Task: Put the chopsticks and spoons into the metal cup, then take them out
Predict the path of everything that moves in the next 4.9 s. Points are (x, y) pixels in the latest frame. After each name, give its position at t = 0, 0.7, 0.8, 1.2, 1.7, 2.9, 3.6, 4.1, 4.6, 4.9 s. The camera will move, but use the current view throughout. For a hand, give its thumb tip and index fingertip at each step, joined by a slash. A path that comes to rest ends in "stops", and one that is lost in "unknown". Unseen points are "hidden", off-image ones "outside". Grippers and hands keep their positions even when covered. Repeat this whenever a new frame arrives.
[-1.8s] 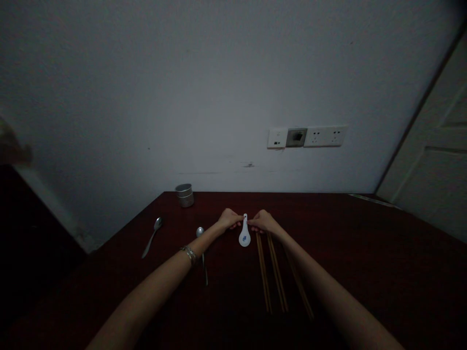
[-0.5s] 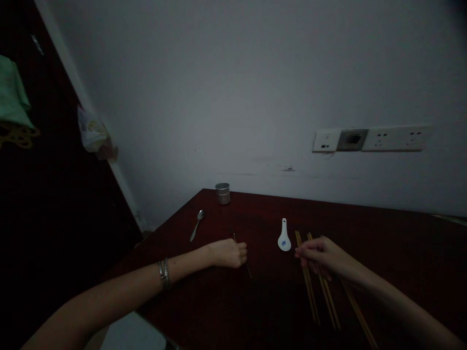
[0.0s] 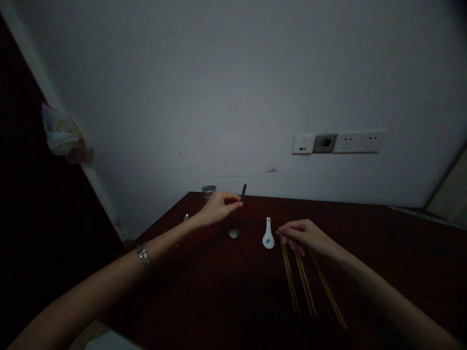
thin-handled round metal spoon: (239, 211) (262, 214) (261, 211) (265, 207) (258, 218) (258, 231) stops
left hand: (242, 205)/(243, 206) (266, 199)/(265, 201) (265, 197)/(265, 198) (268, 195)/(268, 197) (260, 206)/(260, 207) (258, 221)/(257, 222) (258, 222)/(256, 226) (260, 224)/(257, 227) (259, 220)/(257, 223) (251, 206)/(250, 207)
right hand: (279, 229)/(279, 237) (302, 200)/(300, 205) (311, 201)/(309, 206) (307, 202)/(303, 205) (298, 209)/(295, 211) (331, 227)/(327, 226) (331, 227)/(327, 227) (330, 227)/(327, 227) (330, 228)/(327, 228) (326, 230)/(324, 231)

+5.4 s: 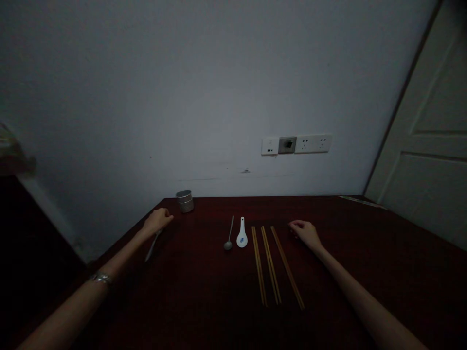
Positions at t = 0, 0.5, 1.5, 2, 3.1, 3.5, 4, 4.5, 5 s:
oval metal spoon: (154, 242) (155, 240) (202, 193) (249, 209) (253, 205) (249, 205) (217, 222) (221, 229) (220, 232)
left hand: (172, 218)/(169, 220) (159, 237)/(153, 240) (202, 197)/(204, 197) (243, 214)/(251, 208) (252, 203)/(252, 204) (248, 202)/(249, 205) (220, 216)/(214, 219) (225, 224)/(217, 227) (224, 228)/(218, 231)
right hand: (290, 225)/(289, 227) (291, 226)/(289, 227) (278, 210)/(277, 211) (251, 194)/(247, 199) (253, 190)/(251, 191) (251, 190)/(249, 191) (283, 198)/(280, 202) (293, 212)/(290, 214) (294, 213)/(291, 215)

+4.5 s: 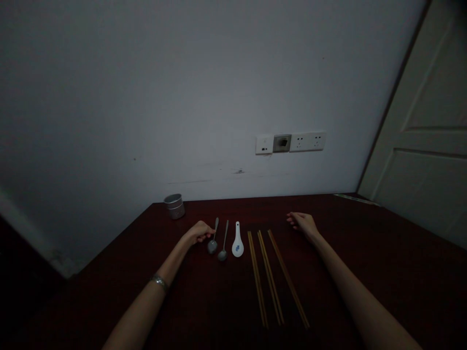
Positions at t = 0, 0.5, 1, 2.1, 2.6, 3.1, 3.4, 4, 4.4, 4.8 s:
metal cup: (174, 206) (174, 206) (174, 206) (174, 206) (173, 207) (174, 207) (174, 207) (182, 197) (227, 190) (244, 198)
left hand: (219, 232)/(210, 235) (218, 235)/(211, 240) (220, 237)/(212, 242) (214, 227)/(204, 235) (175, 214)/(161, 210) (180, 208)/(166, 201) (180, 205)/(170, 200) (187, 195)/(180, 190) (230, 190)/(225, 182) (247, 198)/(243, 188)

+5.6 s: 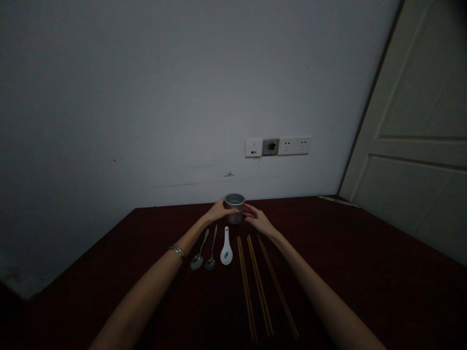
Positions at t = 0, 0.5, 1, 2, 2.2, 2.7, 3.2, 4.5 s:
left hand: (238, 211)/(236, 199) (237, 216)/(236, 203) (236, 218)/(235, 205) (236, 219)/(235, 205) (236, 220)/(235, 205) (236, 221)/(235, 205) (230, 224)/(231, 205) (183, 222)/(183, 217)
right hand: (245, 220)/(240, 203) (245, 223)/(240, 209) (245, 222)/(241, 212) (244, 223)/(242, 213) (245, 223)/(242, 214) (245, 223)/(242, 214) (247, 221)/(245, 213) (269, 231)/(267, 229)

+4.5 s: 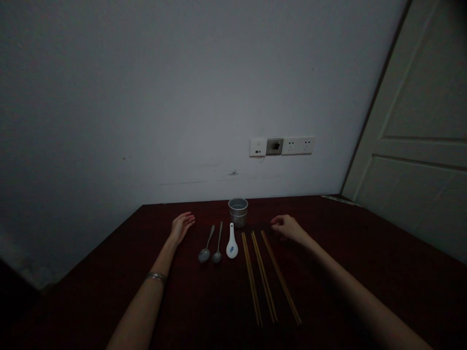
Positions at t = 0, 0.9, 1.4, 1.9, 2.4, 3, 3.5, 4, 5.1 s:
pair of reddish-brown wooden chopsticks: (279, 275) (280, 274) (280, 273) (282, 270) (282, 250) (250, 236) (244, 230) stops
left hand: (189, 218)/(190, 213) (191, 219)/(192, 214) (191, 219)/(193, 215) (191, 219)/(192, 214) (183, 205)/(186, 203) (244, 194)/(244, 202) (242, 193)/(246, 195) (241, 197)/(246, 197) (251, 214)/(251, 223)
right hand: (273, 228)/(271, 225) (266, 250)/(269, 246) (263, 249)/(267, 245) (265, 245)/(270, 245) (268, 223)/(273, 228) (239, 208)/(246, 212) (237, 207)/(233, 215) (237, 213)/(230, 215) (250, 203)/(244, 199)

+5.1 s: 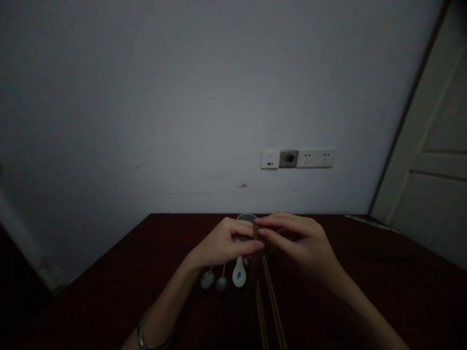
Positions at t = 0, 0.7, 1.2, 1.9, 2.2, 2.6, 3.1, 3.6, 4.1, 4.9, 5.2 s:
pair of reddish-brown wooden chopsticks: (255, 269) (253, 266) (250, 267) (249, 266) (248, 261) (255, 201) (250, 191) (246, 204) (243, 207) stops
left hand: (264, 246)/(264, 256) (261, 243)/(263, 251) (252, 227)/(257, 229) (252, 228)/(258, 230) (250, 228)/(256, 216) (204, 198)/(206, 191) (188, 228)/(187, 223) stops
right hand: (263, 232)/(255, 226) (264, 231)/(256, 220) (251, 242)/(245, 248) (245, 246)/(240, 250) (245, 243)/(242, 247) (256, 185)/(255, 189) (249, 179)/(250, 182) (245, 193)/(245, 194) (243, 197)/(243, 200) (241, 201)/(242, 203) (241, 202)/(241, 204)

